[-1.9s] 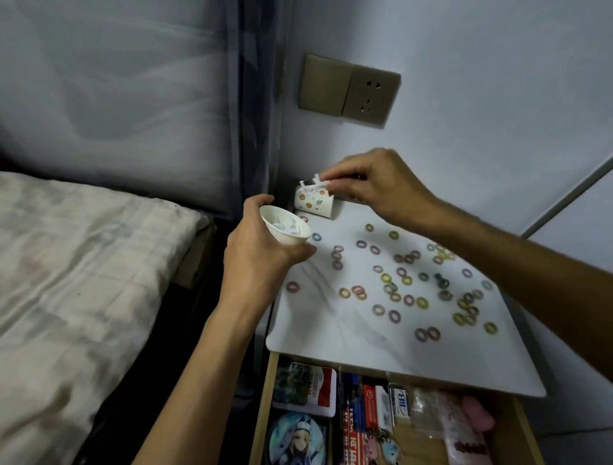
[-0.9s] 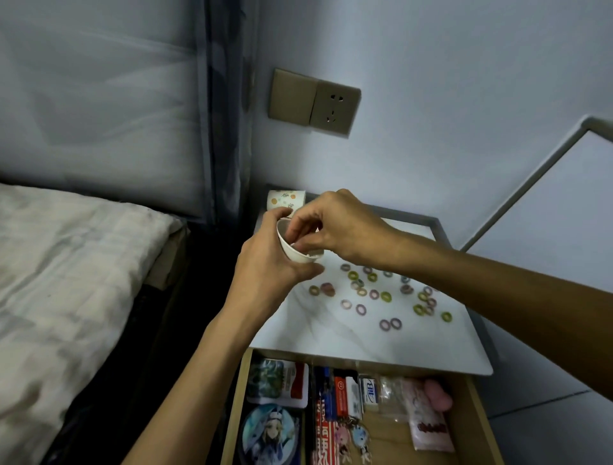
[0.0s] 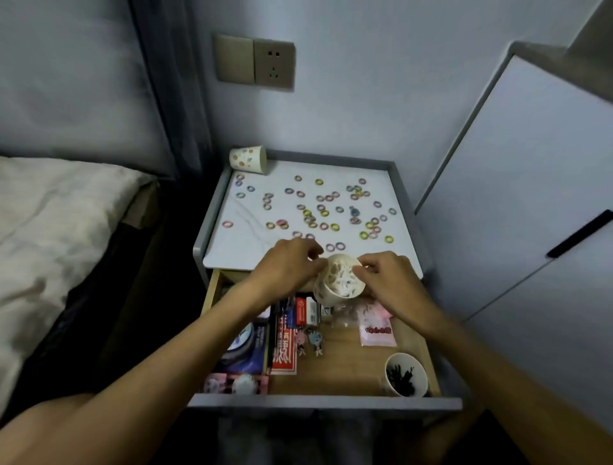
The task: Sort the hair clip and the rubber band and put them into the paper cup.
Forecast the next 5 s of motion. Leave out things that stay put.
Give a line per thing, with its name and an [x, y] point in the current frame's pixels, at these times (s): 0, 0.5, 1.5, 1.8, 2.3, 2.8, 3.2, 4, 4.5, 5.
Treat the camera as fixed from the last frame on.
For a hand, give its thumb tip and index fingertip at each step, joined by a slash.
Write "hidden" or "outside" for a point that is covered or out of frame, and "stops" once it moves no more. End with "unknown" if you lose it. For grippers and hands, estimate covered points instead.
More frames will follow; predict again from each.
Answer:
paper cup of white clips: [339, 280] [350, 358] [364, 373] stops
paper cup with orange pattern: [248, 159] [248, 159] [248, 159] [248, 159] [248, 159] [249, 158] [288, 221] [308, 229] [316, 234] [312, 230]
left hand: [326, 261]/[324, 255] [329, 347]/[338, 337] [351, 351]/[352, 339] [308, 262]/[307, 253] [231, 190]/[230, 185] [238, 197]/[218, 167] [301, 236]/[273, 180] [315, 242]/[296, 188] [324, 249]/[305, 196] [321, 250]/[305, 190]
right hand: [353, 271]/[362, 286] [380, 298]/[379, 312] [369, 304]/[363, 309] [344, 278]/[337, 275] [259, 166]/[248, 165] [259, 158]/[250, 157] [296, 219]/[296, 213] [370, 220]/[373, 213] [371, 223]/[375, 223] [311, 222]/[303, 213]

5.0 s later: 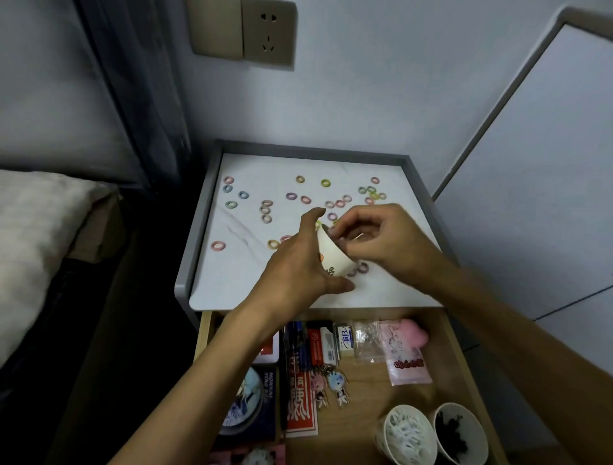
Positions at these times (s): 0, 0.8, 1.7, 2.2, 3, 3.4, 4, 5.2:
paper cup with orange pattern: [332, 253] [342, 258] [345, 263] [335, 253] [334, 253] [333, 247] [310, 230] [305, 227]
pink and yellow rubber bands: [399, 249] [399, 249] [360, 248] hidden hidden hidden hidden hidden
yellow and peach rubber bands: [383, 235] [383, 235] [383, 235] [383, 235] [377, 244] [330, 235] hidden hidden
green and yellow rubber bands: [372, 194] [372, 194] [372, 194] [372, 194] [372, 194] [372, 194] [371, 191] [301, 214]
left hand: [354, 287]/[327, 204] [370, 287]/[342, 222] [373, 292]/[346, 223] [363, 280]/[334, 217] [360, 279]/[331, 216] [363, 271]/[328, 210] [338, 251]/[301, 191] [333, 248]/[296, 186]
right hand: [339, 250]/[329, 239] [399, 243]/[410, 239] [356, 258]/[348, 245] [373, 260]/[379, 234] [378, 244]/[377, 243] [330, 241]/[316, 233] [359, 191]/[373, 180] [305, 219]/[291, 217]

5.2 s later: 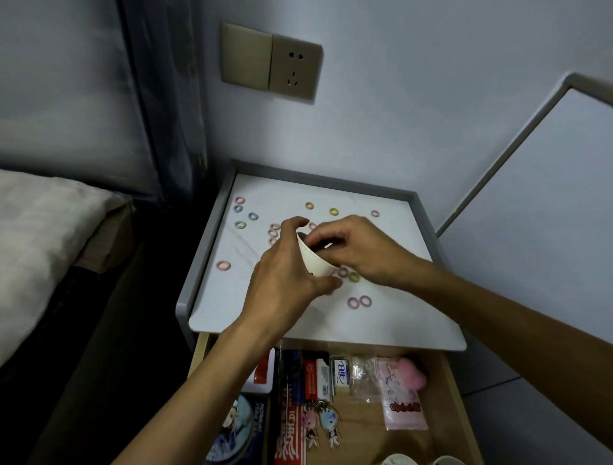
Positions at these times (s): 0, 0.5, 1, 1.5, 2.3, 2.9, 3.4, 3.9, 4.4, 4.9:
paper cup with orange pattern: [314, 257] [297, 243] [300, 245] [303, 245] [303, 243] [303, 245] [292, 238] [287, 234] stops
pink rubber bands: [347, 233] [347, 233] [341, 232] [323, 215] hidden hidden hidden hidden hidden hidden
blue and green rubber bands: [378, 253] [378, 253] [378, 253] [378, 253] [369, 242] [351, 224] hidden hidden hidden hidden
yellow and purple rubber bands: [341, 250] [341, 250] [341, 250] [341, 250] [341, 250] [341, 250] [341, 250] [327, 245] [331, 219] hidden
left hand: [341, 281]/[309, 216] [324, 266]/[288, 204] [329, 267]/[292, 206] [331, 268]/[295, 207] [331, 266]/[293, 204] [331, 269]/[296, 207] [321, 260]/[282, 201] [317, 257]/[277, 197] [316, 259]/[278, 199] [313, 255]/[271, 196]
right hand: [315, 250]/[301, 246] [362, 212]/[371, 211] [336, 236]/[337, 233] [317, 222]/[316, 219] [354, 252]/[357, 239] [351, 229]/[349, 223] [322, 214]/[311, 208] [319, 251]/[319, 247] [327, 222]/[324, 215] [304, 210]/[292, 200]

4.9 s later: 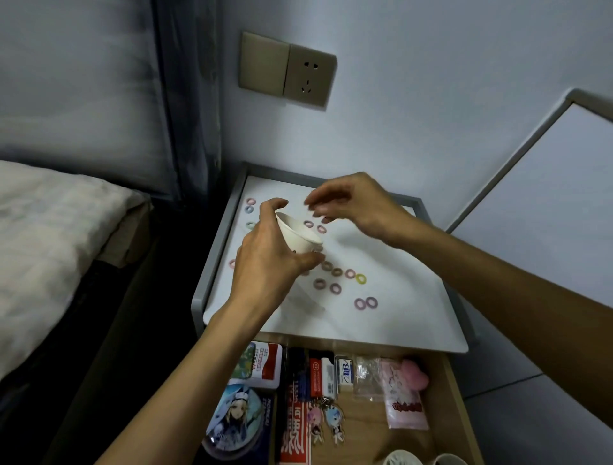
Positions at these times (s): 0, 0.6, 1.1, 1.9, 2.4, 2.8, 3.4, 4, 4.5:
paper cup with orange pattern: [298, 235] [277, 221] [279, 229] [298, 238] [299, 239] [291, 236] [303, 243] [296, 237] [295, 235]
purple, pink and yellow rubber bands: [315, 226] [316, 220] [324, 227] [302, 227] hidden hidden hidden hidden hidden
pink, orange and yellow rubber bands: [344, 273] [344, 273] [344, 273] [344, 273] [338, 267] [321, 261] [299, 230] hidden hidden
purple rubber bands: [366, 303] [366, 303] [366, 303] [366, 303] [366, 303] [366, 303] [366, 303] [344, 288] [316, 287]
left hand: [326, 256]/[287, 199] [306, 239]/[266, 184] [310, 248]/[269, 193] [327, 264]/[290, 204] [327, 263]/[291, 203] [321, 258]/[283, 200] [331, 266]/[297, 208] [323, 263]/[287, 201] [322, 260]/[285, 200]
right hand: [317, 213]/[307, 203] [302, 213]/[309, 210] [325, 232]/[319, 233] [314, 219]/[304, 213] [328, 269]/[329, 261] [329, 269]/[319, 269] [304, 237]/[289, 222] [330, 305]/[331, 277] [317, 289]/[319, 290]

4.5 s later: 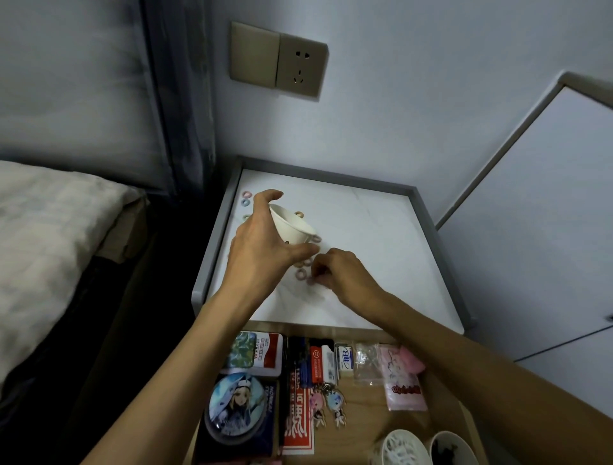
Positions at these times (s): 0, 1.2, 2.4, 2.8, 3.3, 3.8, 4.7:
paper cup with orange pattern: [291, 225] [270, 220] [234, 213] [201, 205] [188, 199] [214, 208] [231, 204]
orange rubber band: [300, 215] [300, 215] [223, 198] hidden hidden hidden hidden
mauve and pink rubber bands: [310, 234] [310, 234] [310, 234] [310, 234] [310, 234] [310, 234] [292, 231]
left hand: [319, 249]/[281, 190] [299, 240]/[258, 182] [266, 230]/[223, 178] [234, 221]/[186, 178] [224, 213]/[171, 170] [248, 226]/[202, 177] [263, 224]/[217, 173]
right hand: [315, 279]/[317, 280] [313, 197]/[300, 194] [228, 206]/[216, 199] [249, 197]/[256, 185] [246, 226]/[244, 213] [252, 201]/[251, 199] [271, 235]/[289, 231]

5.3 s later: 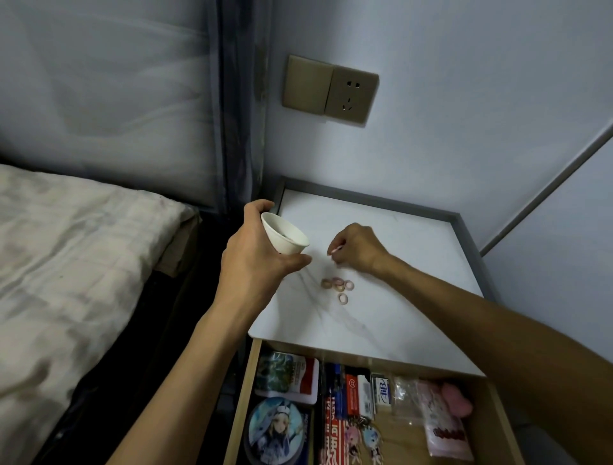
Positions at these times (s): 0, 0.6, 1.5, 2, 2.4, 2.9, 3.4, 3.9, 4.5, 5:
paper cup with orange pattern: [284, 235] [287, 228] [285, 231] [292, 232] [242, 218] [232, 217] [268, 232] [334, 249] [455, 380] outside
peach and pink rubber bands: [342, 287] [342, 287] [345, 275] [291, 230] hidden hidden hidden hidden hidden hidden
left hand: [313, 257]/[272, 201] [317, 253]/[275, 204] [313, 252]/[274, 203] [318, 254]/[282, 204] [274, 236]/[225, 193] [263, 235]/[215, 191] [295, 256]/[257, 206] [365, 287]/[334, 228] [487, 409]/[453, 331] [386, 460]/[388, 455]
right hand: [337, 256]/[329, 256] [323, 210]/[310, 199] [343, 277]/[340, 274] [289, 222]/[276, 209] [319, 285]/[320, 274] [275, 285]/[274, 284] [303, 215]/[304, 209] [348, 230]/[347, 220] [453, 352]/[467, 383] outside/[424, 457]

